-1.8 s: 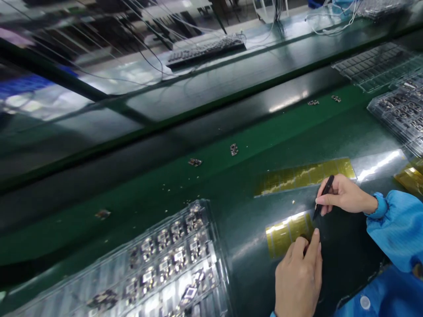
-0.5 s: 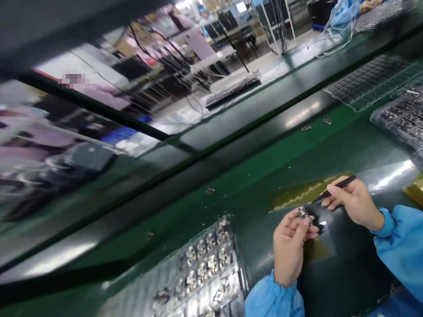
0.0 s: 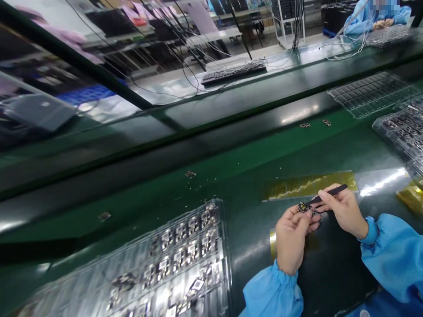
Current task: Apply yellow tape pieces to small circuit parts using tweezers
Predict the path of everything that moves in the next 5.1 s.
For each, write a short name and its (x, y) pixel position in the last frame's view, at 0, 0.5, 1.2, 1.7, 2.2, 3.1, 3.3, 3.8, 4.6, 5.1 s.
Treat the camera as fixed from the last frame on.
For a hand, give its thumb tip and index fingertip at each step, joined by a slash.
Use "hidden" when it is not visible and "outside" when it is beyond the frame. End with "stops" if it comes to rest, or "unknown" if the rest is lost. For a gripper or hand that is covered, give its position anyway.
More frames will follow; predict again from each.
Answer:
black tweezers: (327, 195) (327, 195) (327, 195) (328, 195) (338, 206) (328, 211) (326, 211) (324, 216) (329, 197) (318, 177)
small circuit part: (306, 210) (303, 209) (304, 210) (306, 210) (309, 213) (252, 160) stops
small circuit part: (305, 125) (305, 125) (305, 125) (305, 125) (305, 125) (305, 125) (305, 125) (305, 125) (305, 125) (307, 146)
left hand: (314, 211)/(307, 208) (314, 211)/(309, 208) (315, 212)/(310, 209) (310, 210)/(310, 210) (305, 211)/(307, 214) (304, 253)/(308, 244) (317, 266)/(320, 251) (316, 261)/(317, 246) (270, 173)/(266, 170) unknown
right hand: (319, 192)/(321, 195) (319, 194)/(321, 197) (319, 193)/(321, 196) (319, 194)/(321, 197) (325, 211)/(321, 206) (319, 214)/(321, 216) (318, 216)/(321, 218) (314, 225)/(320, 221) (319, 200)/(325, 199) (307, 189)/(311, 188)

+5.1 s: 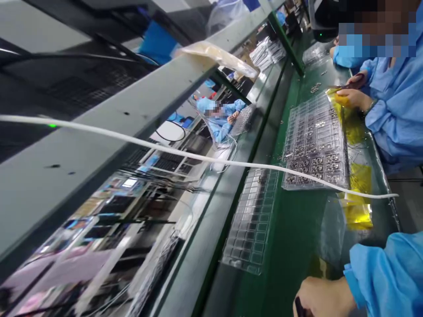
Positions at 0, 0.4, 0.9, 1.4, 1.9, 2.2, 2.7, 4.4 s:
black tweezers: (299, 307) outside outside outside outside outside outside outside

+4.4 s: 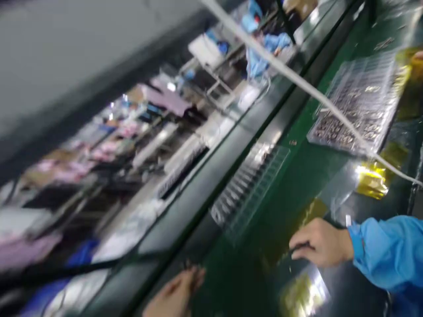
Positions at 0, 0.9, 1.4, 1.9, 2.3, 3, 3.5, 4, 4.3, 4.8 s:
black tweezers: (299, 247) (313, 267) (308, 261) (303, 240) (301, 240) (300, 246) (298, 249) stops
small circuit part: (190, 267) outside outside (306, 298) (283, 279) (279, 283) (278, 282) (278, 281) (278, 282) (277, 286)
left hand: (200, 275)/(197, 279) outside outside unknown
right hand: (293, 261)/(293, 261) (311, 280)/(313, 277) (300, 277)/(308, 266) (295, 246)/(304, 240) (294, 243)/(300, 236) (293, 252)/(297, 248) (290, 255)/(295, 251) (289, 255)/(296, 252) (290, 257)/(296, 252) (290, 259)/(294, 256)

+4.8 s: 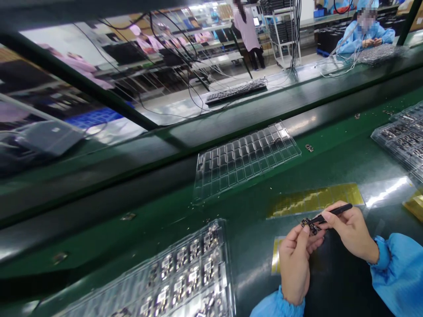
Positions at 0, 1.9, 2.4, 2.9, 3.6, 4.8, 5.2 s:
black tweezers: (331, 214) hidden hidden (332, 238) (337, 235) (341, 205) (330, 214)
small circuit part: (309, 225) hidden hidden hidden (141, 205) stops
small circuit part: hidden hidden hidden hidden (342, 306) (286, 255) (303, 230)

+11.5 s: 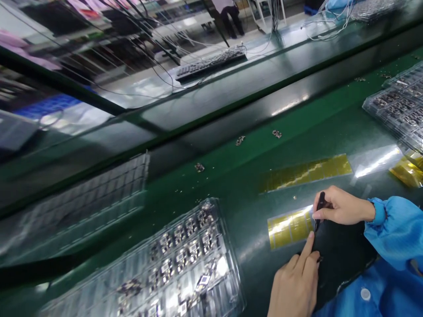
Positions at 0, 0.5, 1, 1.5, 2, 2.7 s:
black tweezers: (319, 210) (321, 207) (331, 173) (313, 189) stops
small circuit part: (319, 260) (315, 257) (263, 223) (295, 205) (296, 206) (297, 208)
left hand: (311, 266)/(317, 260) (309, 265)/(318, 257) (270, 227)/(271, 219) (301, 206)/(301, 201) (303, 207)/(304, 203) (300, 208)/(305, 203)
right hand: (314, 216)/(317, 216) (312, 215)/(318, 211) (326, 168)/(326, 171) (306, 188)/(309, 191) (304, 191)/(307, 194) (305, 193)/(307, 196)

